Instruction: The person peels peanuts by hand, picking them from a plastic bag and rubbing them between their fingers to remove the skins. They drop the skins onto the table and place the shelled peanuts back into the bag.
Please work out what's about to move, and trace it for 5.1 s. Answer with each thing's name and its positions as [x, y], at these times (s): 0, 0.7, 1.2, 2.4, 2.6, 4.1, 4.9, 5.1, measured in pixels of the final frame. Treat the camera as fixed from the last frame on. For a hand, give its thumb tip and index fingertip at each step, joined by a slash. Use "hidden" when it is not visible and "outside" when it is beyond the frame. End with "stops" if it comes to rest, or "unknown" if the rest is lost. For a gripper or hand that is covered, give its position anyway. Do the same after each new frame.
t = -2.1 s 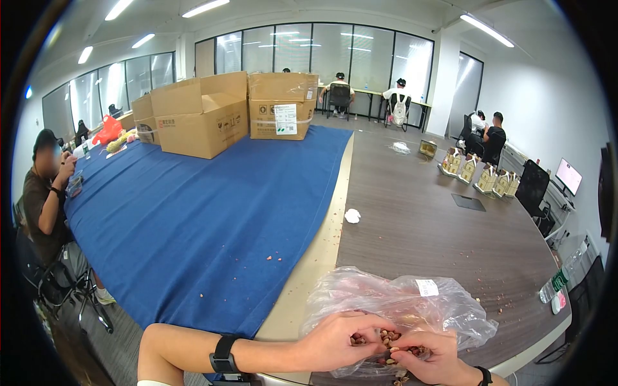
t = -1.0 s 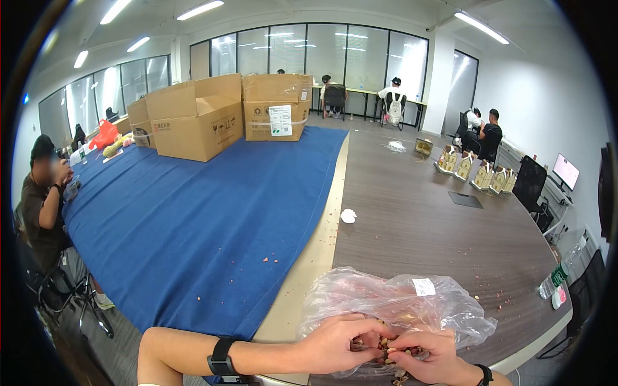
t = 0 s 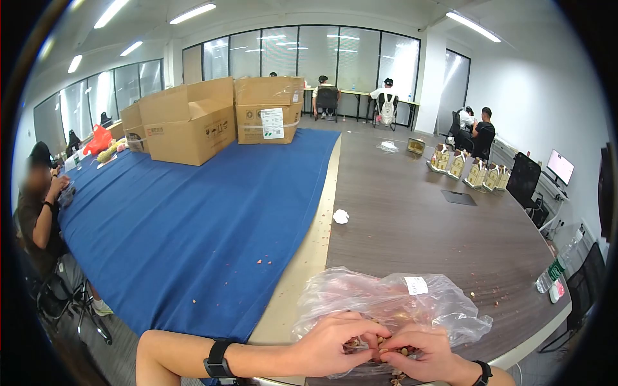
left hand: [371, 348]/[388, 329] [373, 350]/[379, 342] [375, 353]/[378, 344] stops

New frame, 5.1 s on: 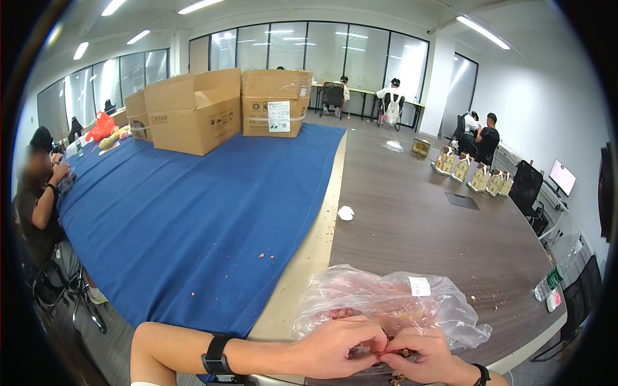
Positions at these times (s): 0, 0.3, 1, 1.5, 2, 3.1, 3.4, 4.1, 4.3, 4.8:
peanut: [381, 354] [382, 354] [385, 352] [385, 352] [384, 352] [384, 350] [383, 349] stops
right hand: [386, 355]/[389, 351] [386, 355]/[389, 351] [388, 353]/[390, 349] [388, 353]/[389, 349] [388, 353]/[390, 350] [388, 351]/[390, 348] [389, 349]/[390, 345] [389, 345]/[390, 336] [387, 347]/[389, 338] [386, 350]/[388, 342]

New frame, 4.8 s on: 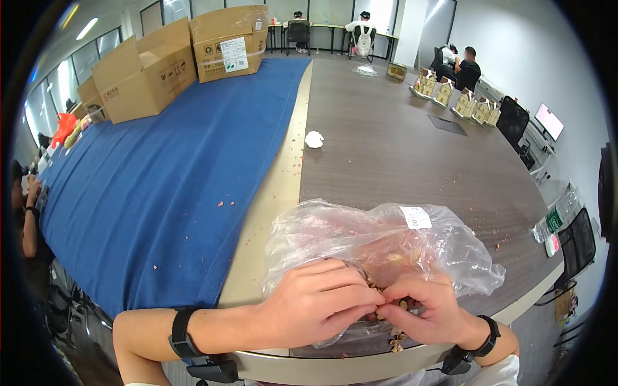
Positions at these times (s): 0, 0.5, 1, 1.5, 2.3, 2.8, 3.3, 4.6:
clear plastic bag of peanuts: [381, 262] [381, 262] [381, 262] [381, 262] [381, 262] [381, 262] [381, 262] [368, 260]
peanut: [380, 306] [384, 317] [382, 323] [383, 319] [381, 317] [387, 321] hidden hidden
left hand: [366, 305]/[378, 295] [369, 318]/[373, 311] [363, 322]/[369, 320] [363, 316]/[367, 315] [367, 314]/[368, 309] [370, 324]/[364, 314] [371, 324]/[363, 305] [357, 298]/[361, 289]
right hand: [379, 310]/[382, 301] [381, 324]/[382, 313] [380, 327]/[381, 321] [383, 320]/[381, 316] [381, 322]/[378, 315] [387, 322]/[384, 319] [394, 307]/[395, 305] [410, 282]/[427, 293]

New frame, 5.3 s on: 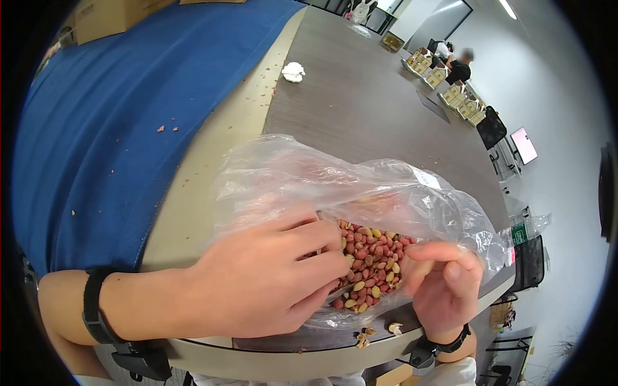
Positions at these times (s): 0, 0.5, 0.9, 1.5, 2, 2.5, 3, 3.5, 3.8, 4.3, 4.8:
clear plastic bag of peanuts: [355, 230] [364, 229] [355, 230] [341, 207] [344, 211] [340, 211] [343, 224] [346, 225] [356, 227] [362, 228] [362, 228]
left hand: [323, 281]/[339, 274] [315, 295]/[335, 291] [307, 259]/[337, 239] [292, 248]/[317, 165] [302, 258]/[318, 172] [318, 263]/[336, 181] [317, 266]/[340, 192] [318, 266]/[340, 194] [321, 262]/[338, 201] [328, 269]/[318, 251] [305, 261]/[317, 248]
right hand: [459, 265]/[409, 249] [478, 246]/[475, 198] [428, 247]/[438, 212] [432, 247]/[436, 186] [451, 260]/[461, 193] [407, 238]/[400, 207] [407, 234]/[401, 216] [396, 226]/[396, 212] [397, 231]/[393, 214] [380, 256]/[367, 246] [377, 262]/[367, 252]

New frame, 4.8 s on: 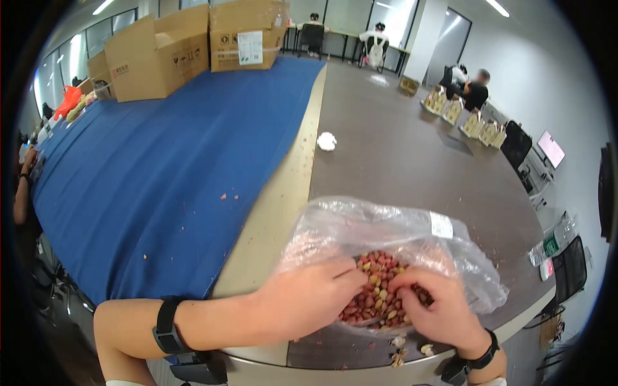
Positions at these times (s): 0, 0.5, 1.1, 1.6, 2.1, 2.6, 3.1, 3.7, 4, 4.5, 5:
peanut: hidden hidden hidden [392, 293] [390, 308] [386, 313] [388, 318] [388, 319] [387, 322] [389, 323] [384, 326]
left hand: [347, 294]/[356, 284] [342, 273]/[368, 263] [349, 291]/[358, 281] [352, 297]/[360, 287] [376, 313]/[386, 299] [375, 321]/[381, 306] [377, 323]/[380, 310] [376, 326]/[381, 313] [375, 328]/[379, 317] [374, 330]/[381, 323] [374, 333]/[378, 323]
right hand: [405, 292]/[396, 284] [416, 280]/[405, 274] [409, 286]/[401, 279] [397, 293]/[397, 282] [393, 306]/[396, 294] [392, 313]/[395, 307] [391, 315]/[394, 308] [389, 317]/[394, 310] [389, 319]/[393, 316] [387, 324]/[393, 319] [386, 325]/[391, 320]

